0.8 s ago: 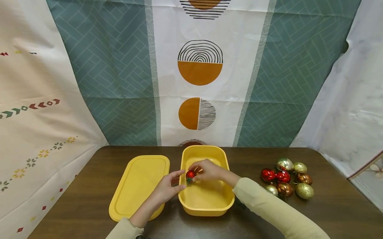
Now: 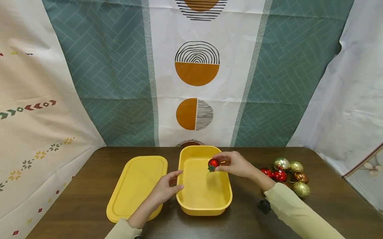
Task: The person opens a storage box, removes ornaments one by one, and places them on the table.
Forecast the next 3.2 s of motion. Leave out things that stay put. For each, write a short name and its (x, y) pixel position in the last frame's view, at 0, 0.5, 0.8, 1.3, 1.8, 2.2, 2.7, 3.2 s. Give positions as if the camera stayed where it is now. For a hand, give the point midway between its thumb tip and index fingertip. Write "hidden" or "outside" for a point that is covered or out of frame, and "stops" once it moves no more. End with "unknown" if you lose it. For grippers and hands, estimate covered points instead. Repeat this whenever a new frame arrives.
small red ornament with green top: (214, 163) (247, 160) (268, 160) (297, 167) (313, 176) (313, 182) (306, 182) (305, 181)
right hand: (212, 165) (246, 160) (268, 161) (298, 167) (313, 177) (314, 183) (306, 183) (305, 183)

